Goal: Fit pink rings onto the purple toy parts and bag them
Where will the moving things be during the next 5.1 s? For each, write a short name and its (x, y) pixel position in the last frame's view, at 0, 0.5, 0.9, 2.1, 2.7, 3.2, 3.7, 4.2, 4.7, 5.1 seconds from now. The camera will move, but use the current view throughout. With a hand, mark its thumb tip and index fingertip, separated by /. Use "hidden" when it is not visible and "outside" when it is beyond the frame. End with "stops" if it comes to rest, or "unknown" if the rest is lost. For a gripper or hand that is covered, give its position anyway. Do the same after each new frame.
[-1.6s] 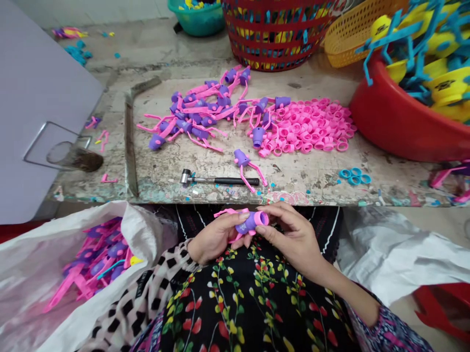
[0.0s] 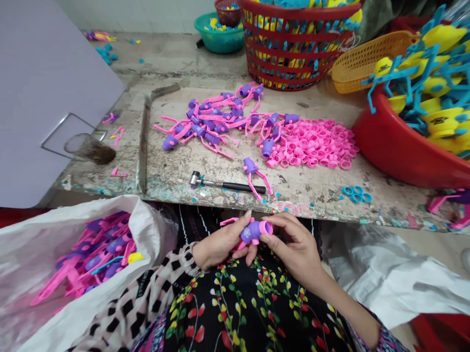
purple toy body with pink legs: (252, 232) (257, 229) (264, 236) (263, 243) (232, 245) (230, 239) (175, 233) (98, 225) stops
pink ring: (266, 229) (274, 233) (281, 243) (274, 245) (240, 256) hidden hidden hidden hidden hidden
purple toy body with pink legs: (250, 166) (250, 166) (250, 166) (250, 166) (250, 166) (250, 166) (250, 166) (224, 198) (215, 207) (227, 214)
left hand: (253, 213)/(258, 250) (264, 220)/(260, 247) (271, 227)/(261, 256) unknown
right hand: (263, 235)/(262, 225) (284, 205)/(266, 216) (281, 199)/(255, 214) (278, 205)/(251, 210) (226, 265)/(217, 235) (238, 235)/(231, 224) (265, 178)/(264, 173) (243, 208)/(237, 208) (269, 165)/(266, 161) (289, 180)/(287, 182)

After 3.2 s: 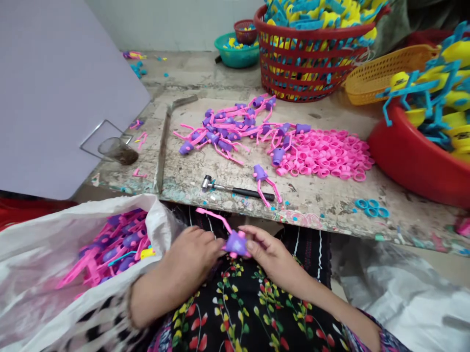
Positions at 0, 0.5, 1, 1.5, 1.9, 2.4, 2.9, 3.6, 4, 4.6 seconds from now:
purple toy body with pink legs: (236, 244) (184, 234) (119, 220) stops
purple toy body with pink legs: (260, 173) (260, 173) (234, 202) (225, 210) (236, 217) (257, 227) (260, 231) stops
pink ring: hidden hidden hidden hidden (299, 194) (303, 200) (280, 226) (282, 228) stops
right hand: (246, 239)/(240, 228) (274, 185)/(273, 180) (252, 214)/(246, 213) (278, 172)/(276, 169) (298, 188)/(296, 190) (300, 201)/(300, 195) (284, 228)/(278, 216) (288, 233)/(281, 219) (291, 230)/(283, 222) (289, 231)/(283, 223)

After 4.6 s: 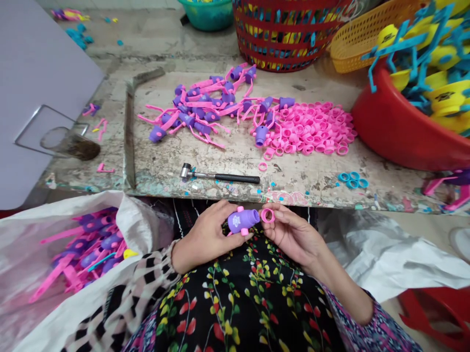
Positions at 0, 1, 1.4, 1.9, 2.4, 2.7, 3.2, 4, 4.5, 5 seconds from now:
pink ring: (267, 215) (265, 217) (265, 218) (262, 218) (261, 220) (260, 221) stops
left hand: (249, 233)/(244, 218) (249, 234)/(244, 214) (249, 234)/(244, 215) (249, 234)/(243, 214) (248, 234)/(243, 216) (246, 235)/(243, 216) (243, 237)/(239, 218) (240, 239)/(235, 225) (244, 236)/(237, 225) (247, 236)/(243, 225)
right hand: (273, 215)/(267, 206) (270, 218)/(264, 209) (269, 215)/(265, 210) (266, 223)/(259, 210) (265, 220)/(257, 213) (263, 221)/(256, 214) (259, 224)/(255, 215) (256, 226)/(253, 219) (252, 223)/(249, 219) (253, 230)/(251, 213)

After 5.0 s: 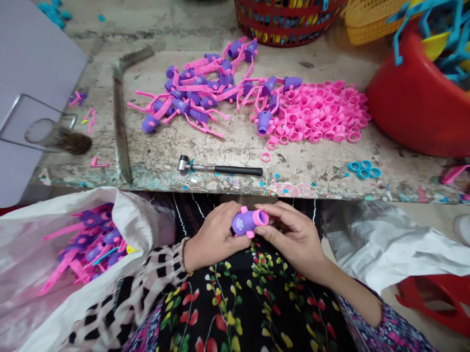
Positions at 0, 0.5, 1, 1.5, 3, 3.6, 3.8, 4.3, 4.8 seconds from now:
right hand: (256, 227)/(253, 209) (256, 228)/(253, 209) (253, 226)/(251, 212) (252, 222)/(251, 212) (255, 233)/(247, 213) (255, 235)/(246, 216) (255, 233)/(247, 214) (259, 231)/(250, 210) (273, 214)/(256, 208)

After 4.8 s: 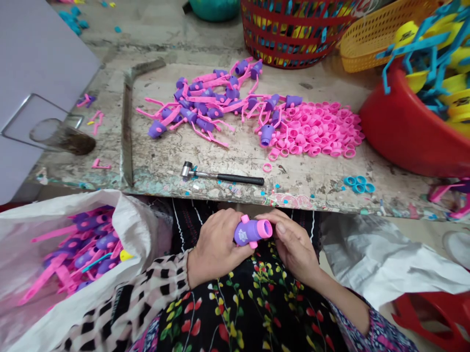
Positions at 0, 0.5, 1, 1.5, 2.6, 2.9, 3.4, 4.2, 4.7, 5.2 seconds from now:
purple toy body with pink legs: (247, 232) (248, 231) (251, 229) (265, 217) (251, 219) (251, 220) (255, 221) (257, 223) (255, 225) (255, 220)
pink ring: (264, 229) (265, 227) (267, 230) (282, 227) (266, 224) (266, 225) (271, 229) (271, 229) (269, 230) (268, 226)
left hand: (253, 239)/(246, 224) (254, 237)/(246, 222) (250, 237)/(249, 214) (244, 228)/(245, 216) (246, 221)/(251, 215) (246, 220)/(250, 214) (249, 223)/(253, 213) (250, 227)/(251, 220) (248, 228)/(249, 225) (252, 230)/(238, 207)
right hand: (276, 224)/(260, 218) (270, 230)/(257, 218) (252, 235)/(253, 219) (266, 227)/(269, 212) (251, 232)/(253, 213) (275, 216)/(257, 209) (276, 193)/(253, 199) (271, 189)/(248, 197) (262, 191)/(243, 197) (268, 189)/(249, 191)

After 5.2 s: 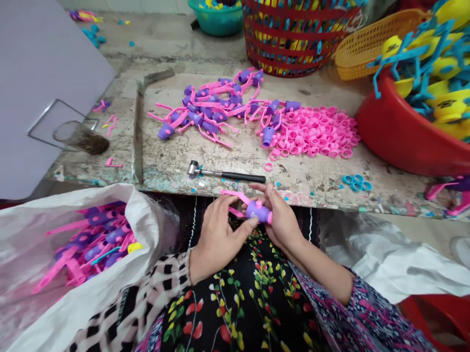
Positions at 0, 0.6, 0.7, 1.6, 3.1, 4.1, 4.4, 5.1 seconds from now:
purple toy body with pink legs: (257, 211) (256, 204) (256, 203) (240, 201) hidden hidden hidden hidden
pink ring: (269, 217) hidden hidden (245, 206) hidden hidden hidden hidden
purple toy body with pink legs: (267, 136) (267, 136) (267, 136) (267, 136) (267, 136) (267, 136) (266, 136) (274, 190)
left hand: (254, 221)/(242, 201) (278, 220)/(257, 193) (276, 217)/(256, 194) (244, 205)/(253, 198) (140, 216)/(129, 213) (223, 221)/(223, 213) (222, 221)/(222, 211) (229, 208)/(231, 193)
right hand: (269, 182)/(252, 185) (266, 175)/(255, 174) (265, 175)/(256, 176) (273, 187)/(259, 183) (255, 195)/(247, 193) (272, 141)/(273, 134) (261, 136)/(268, 128) (280, 181)/(271, 183)

